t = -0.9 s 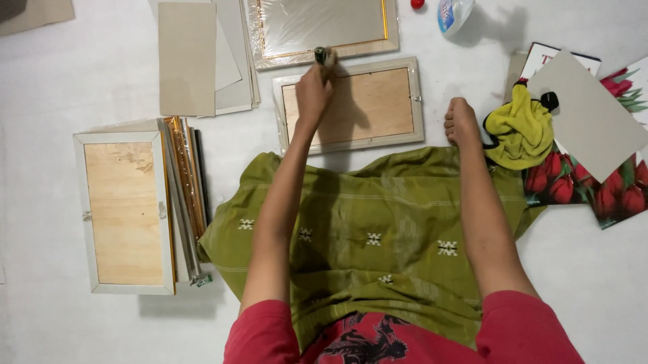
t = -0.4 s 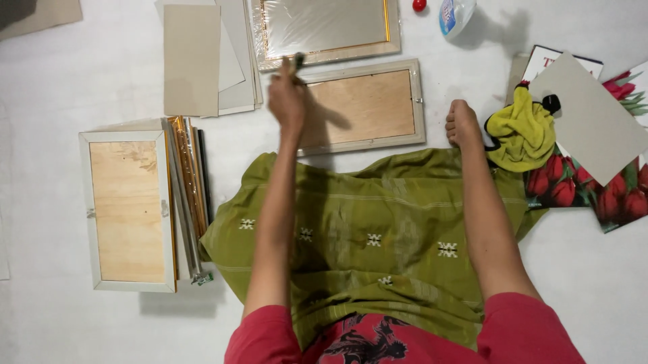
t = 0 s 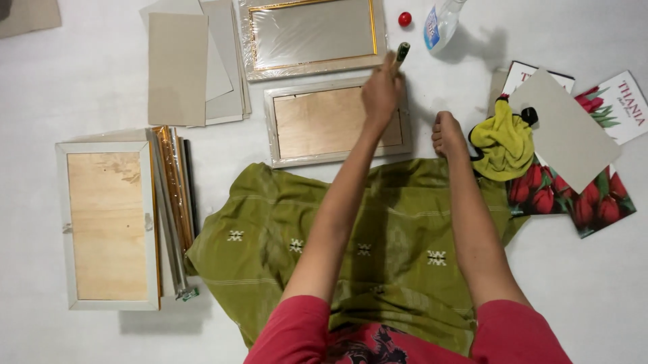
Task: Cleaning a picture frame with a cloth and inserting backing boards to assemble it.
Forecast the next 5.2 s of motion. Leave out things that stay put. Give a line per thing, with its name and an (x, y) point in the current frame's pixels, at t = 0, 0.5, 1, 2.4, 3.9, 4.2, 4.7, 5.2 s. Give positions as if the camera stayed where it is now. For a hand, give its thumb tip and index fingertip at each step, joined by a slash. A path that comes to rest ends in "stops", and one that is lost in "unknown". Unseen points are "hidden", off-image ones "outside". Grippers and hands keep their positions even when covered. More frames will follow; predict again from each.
small brush with dark green handle: (399, 58) (335, 85) (325, 97) (413, 114) (367, 136) (281, 142) (373, 117) (339, 116)
left hand: (396, 73)/(391, 50) (341, 104)/(339, 94) (325, 107)/(320, 83) (424, 133)/(416, 126) (381, 141)/(377, 123) (282, 155)/(277, 124) (369, 122)/(369, 100) (343, 135)/(342, 124)

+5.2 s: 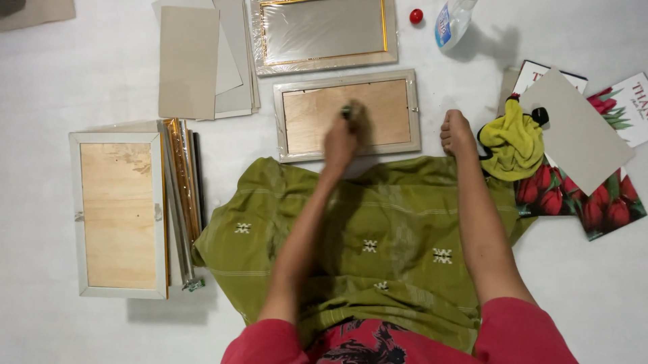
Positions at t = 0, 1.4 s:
small brush with dark green handle: (350, 113) (288, 108)
left hand: (354, 133)/(353, 121) (286, 122)/(280, 95)

